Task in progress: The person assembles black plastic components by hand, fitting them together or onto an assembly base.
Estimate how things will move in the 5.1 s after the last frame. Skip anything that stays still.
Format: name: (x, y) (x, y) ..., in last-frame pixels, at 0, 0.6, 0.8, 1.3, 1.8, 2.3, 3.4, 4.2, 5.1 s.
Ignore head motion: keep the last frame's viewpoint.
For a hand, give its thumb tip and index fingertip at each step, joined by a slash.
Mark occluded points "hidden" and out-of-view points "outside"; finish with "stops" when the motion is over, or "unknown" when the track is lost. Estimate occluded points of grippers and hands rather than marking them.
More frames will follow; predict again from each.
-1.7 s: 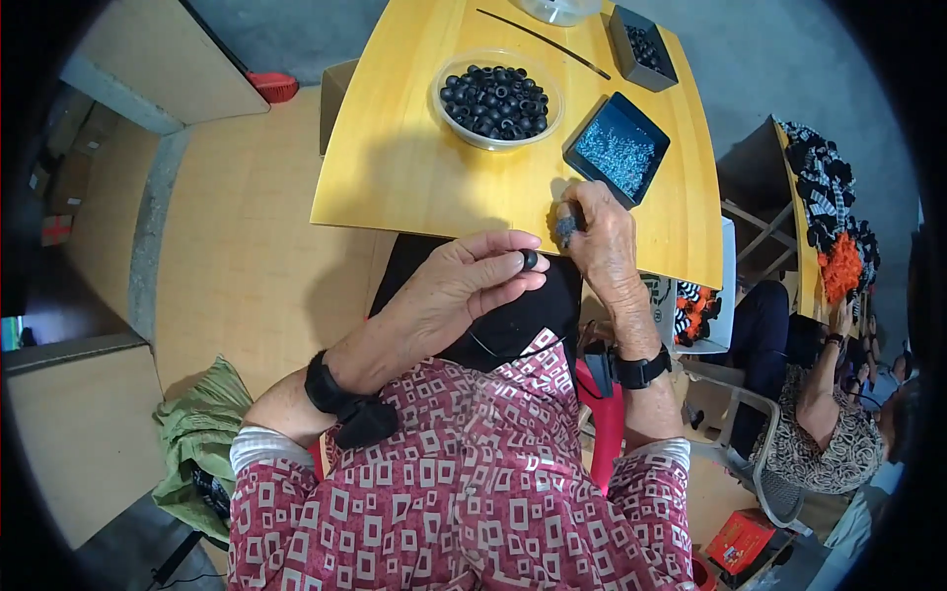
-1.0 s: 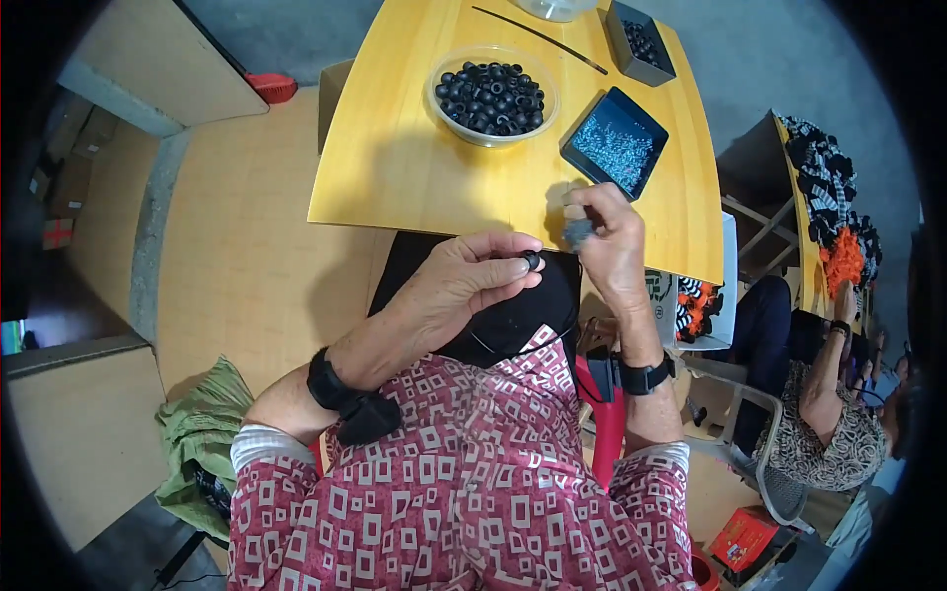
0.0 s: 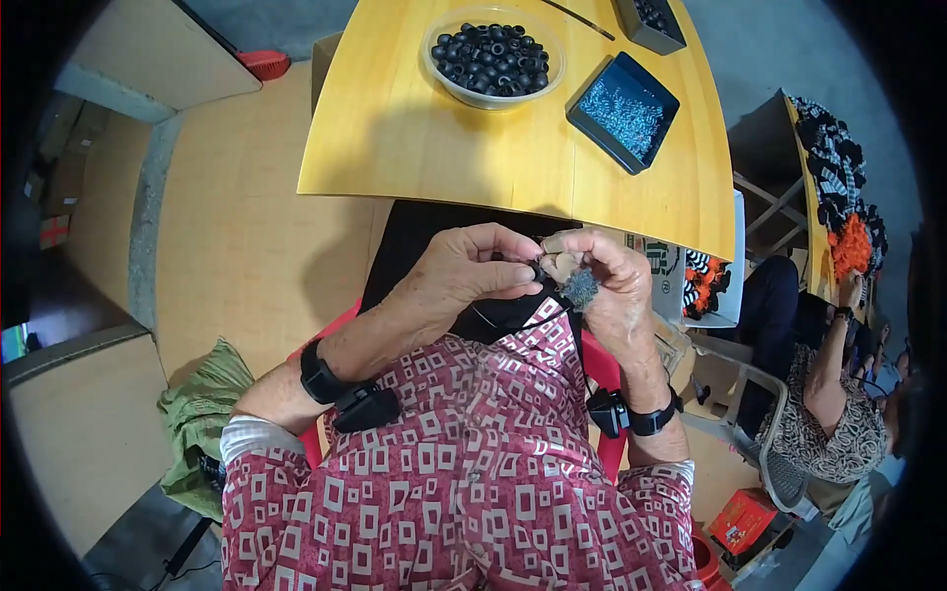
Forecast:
round black plastic shell: (537, 272) (536, 272) (537, 268) (547, 213) (561, 222) (530, 212) (541, 232) (547, 242) (560, 269)
small black plastic insert: hidden hidden hidden hidden hidden hidden (576, 227) (584, 227) (565, 247)
left hand: (527, 272)/(534, 253) (524, 272)/(531, 252) (526, 269)/(535, 250) (538, 217)/(547, 197) (549, 229)/(555, 206) (519, 217)/(526, 194) (533, 235)/(544, 212) (539, 249)/(546, 228) (552, 269)/(566, 246)
right hand: (548, 271)/(548, 250) (554, 289)/(543, 260) (569, 288)/(551, 254) (571, 247)/(566, 233) (546, 217)/(512, 215) (573, 224)/(563, 203) (585, 231)/(578, 207) (598, 225)/(589, 210) (567, 261)/(576, 238)

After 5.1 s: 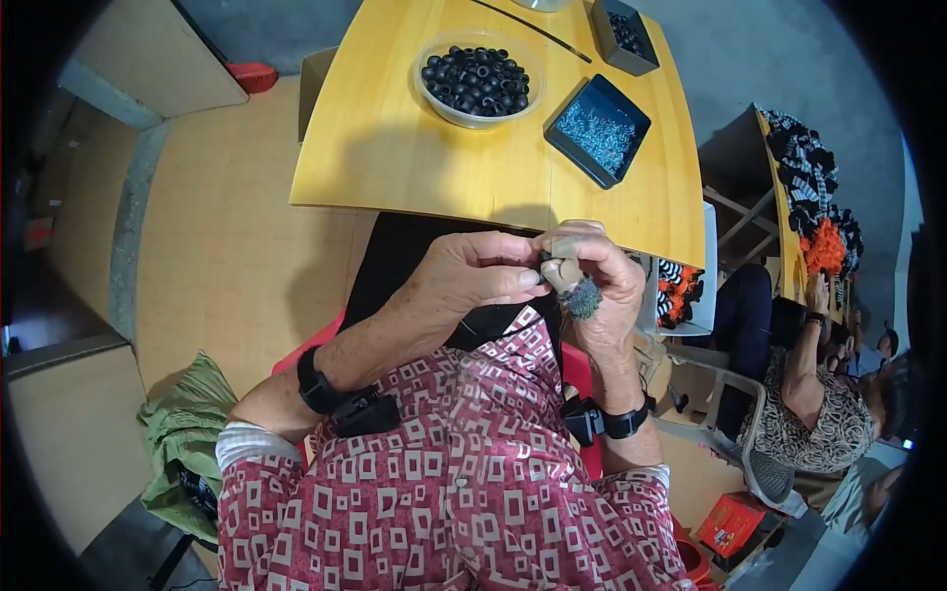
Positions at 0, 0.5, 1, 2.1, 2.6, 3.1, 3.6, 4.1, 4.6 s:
left hand: (533, 276)/(545, 255) (533, 279)/(547, 260) (530, 285)/(543, 260) (528, 282)/(538, 258) (525, 280)/(533, 259) (516, 268)/(518, 246) (512, 265)/(516, 257) (512, 264)/(511, 246) (518, 278)/(520, 241)
right hand: (546, 268)/(554, 247) (545, 271)/(556, 249) (552, 272)/(568, 250) (553, 282)/(562, 262) (550, 286)/(553, 264) (517, 281)/(541, 254) (512, 282)/(537, 258) (514, 286)/(531, 251) (513, 295)/(532, 265)

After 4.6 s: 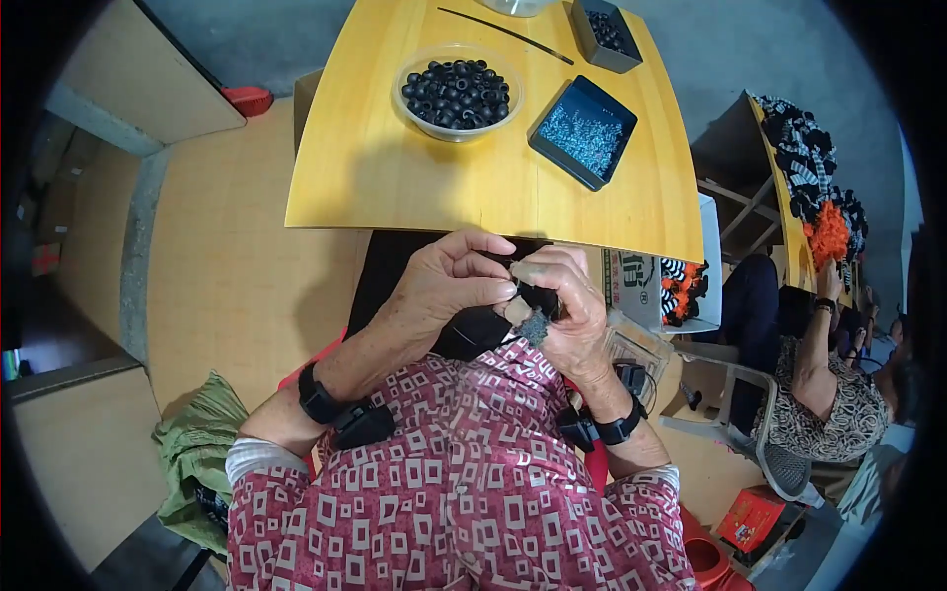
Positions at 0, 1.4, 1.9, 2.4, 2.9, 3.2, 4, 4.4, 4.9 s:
round black plastic shell: (516, 285) (516, 284) (525, 297) (519, 297) (518, 298) (513, 283) (545, 237) (533, 245) (538, 255)
left hand: (507, 290)/(509, 252) (510, 281)/(503, 238) (514, 300)/(512, 237) (508, 299)/(512, 239) (498, 254)/(500, 219) (514, 198)/(549, 211) (531, 247)/(547, 227) (518, 251)/(528, 231) (517, 248)/(523, 208)
right hand: (504, 306)/(521, 275) (518, 298)/(520, 253) (505, 305)/(520, 266) (503, 303)/(511, 268) (499, 305)/(519, 273) (487, 287)/(513, 264) (523, 245)/(558, 203) (515, 252)/(542, 209) (515, 255)/(537, 224)

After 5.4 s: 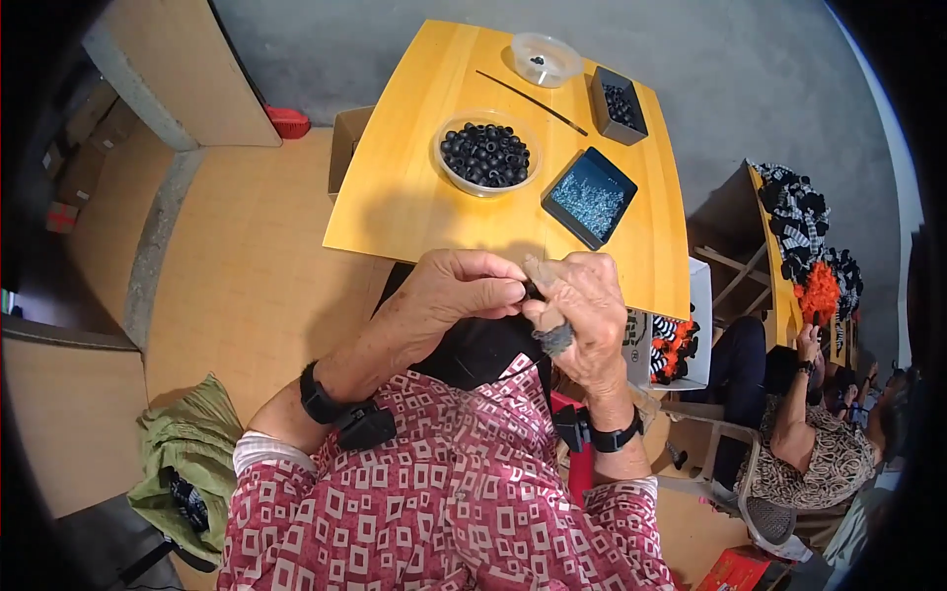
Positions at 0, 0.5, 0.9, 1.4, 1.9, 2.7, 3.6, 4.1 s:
round black plastic shell: (530, 291) (530, 294) (533, 301) (527, 304) (531, 306) (533, 314) (528, 315) (525, 313)
left hand: (514, 284)/(524, 284) (517, 296)/(529, 284) (519, 302)/(527, 286) (512, 304)/(519, 292) (516, 302)/(521, 290) (522, 309)/(529, 301) (517, 305)/(522, 304) (518, 304)/(520, 310)
right hand: (523, 301)/(532, 262) (529, 303)/(546, 286) (525, 315)/(540, 287) (522, 321)/(535, 292) (521, 318)/(538, 291) (521, 322)/(542, 302) (515, 324)/(532, 296) (510, 325)/(528, 293)

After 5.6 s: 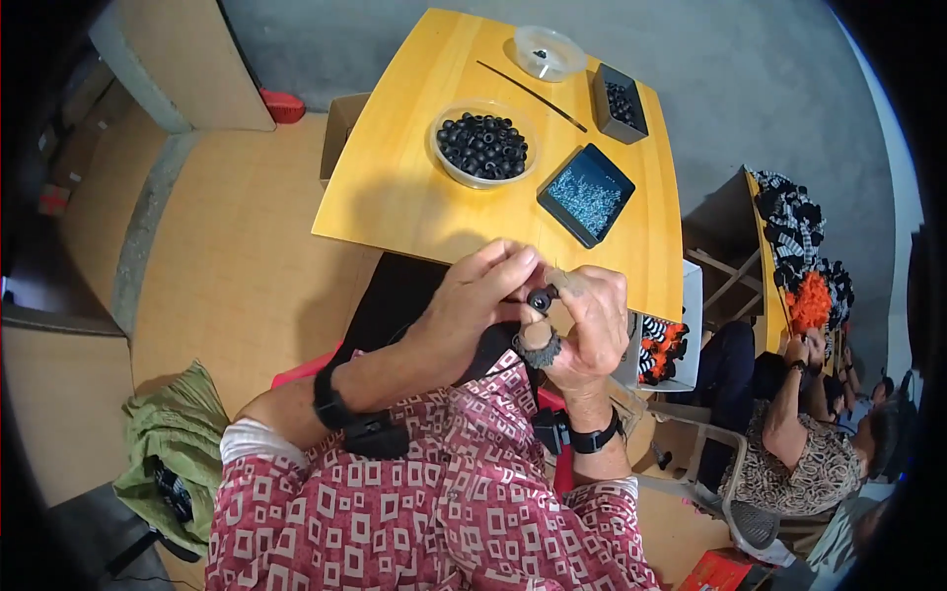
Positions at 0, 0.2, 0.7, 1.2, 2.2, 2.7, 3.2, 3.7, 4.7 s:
round black plastic shell: (539, 300) (541, 296) (527, 299) (528, 303) (514, 303) (511, 310) (510, 308) (513, 310) (492, 304)
left hand: (531, 256)/(548, 264) (524, 285)/(535, 277) (516, 300)/(525, 288) (514, 309)/(523, 292) (502, 295)/(501, 272) (507, 299)/(509, 269) (506, 299)/(502, 266) (508, 298)/(506, 269) (513, 243)/(553, 274)
right hand: (520, 302)/(551, 277) (524, 298)/(553, 268) (530, 303)/(538, 279) (537, 312)/(540, 292) (504, 310)/(522, 291) (501, 315)/(519, 296) (500, 313)/(521, 284) (507, 319)/(526, 287) (487, 315)/(499, 294)

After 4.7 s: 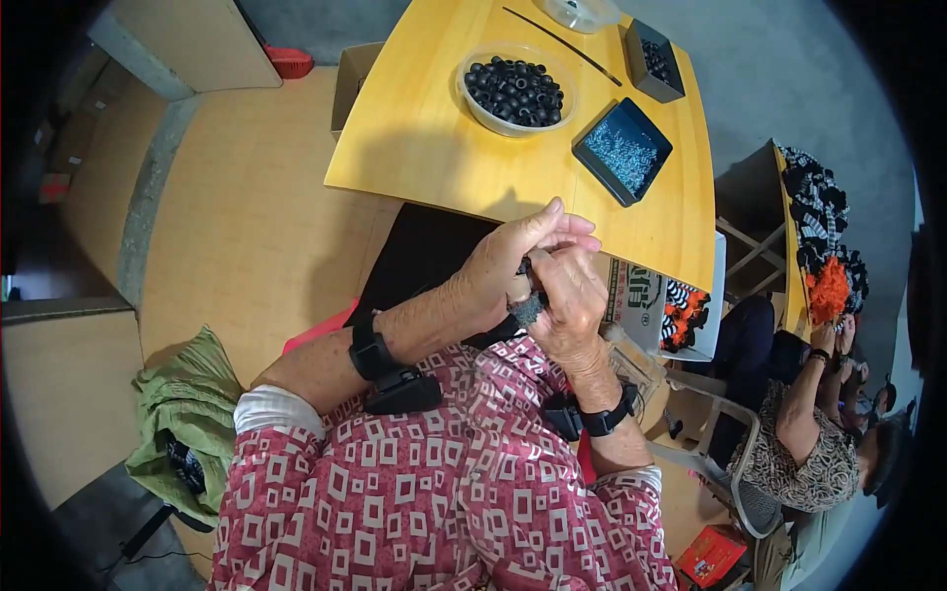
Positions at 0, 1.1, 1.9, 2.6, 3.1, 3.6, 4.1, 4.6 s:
round black plastic shell: (524, 266) (612, 174) (381, 108) hidden hidden hidden hidden hidden
round black plastic shell: hidden hidden hidden hidden hidden hidden (471, 128) (540, 184)
left hand: (549, 200)/(589, 236) (527, 204)/(540, 207) (369, 107)/(384, 102) (374, 112)/(366, 105) (328, 177)/(335, 176) (297, 146)/(301, 126) (443, 126)/(461, 124) (521, 178)/(522, 173)
right hand: (518, 277)/(532, 254) (601, 182)/(622, 163) (511, 176)/(488, 129) (608, 197)/(593, 163) (620, 157)/(609, 131) (543, 107)/(534, 92) (509, 160)/(495, 124) (545, 202)/(552, 185)

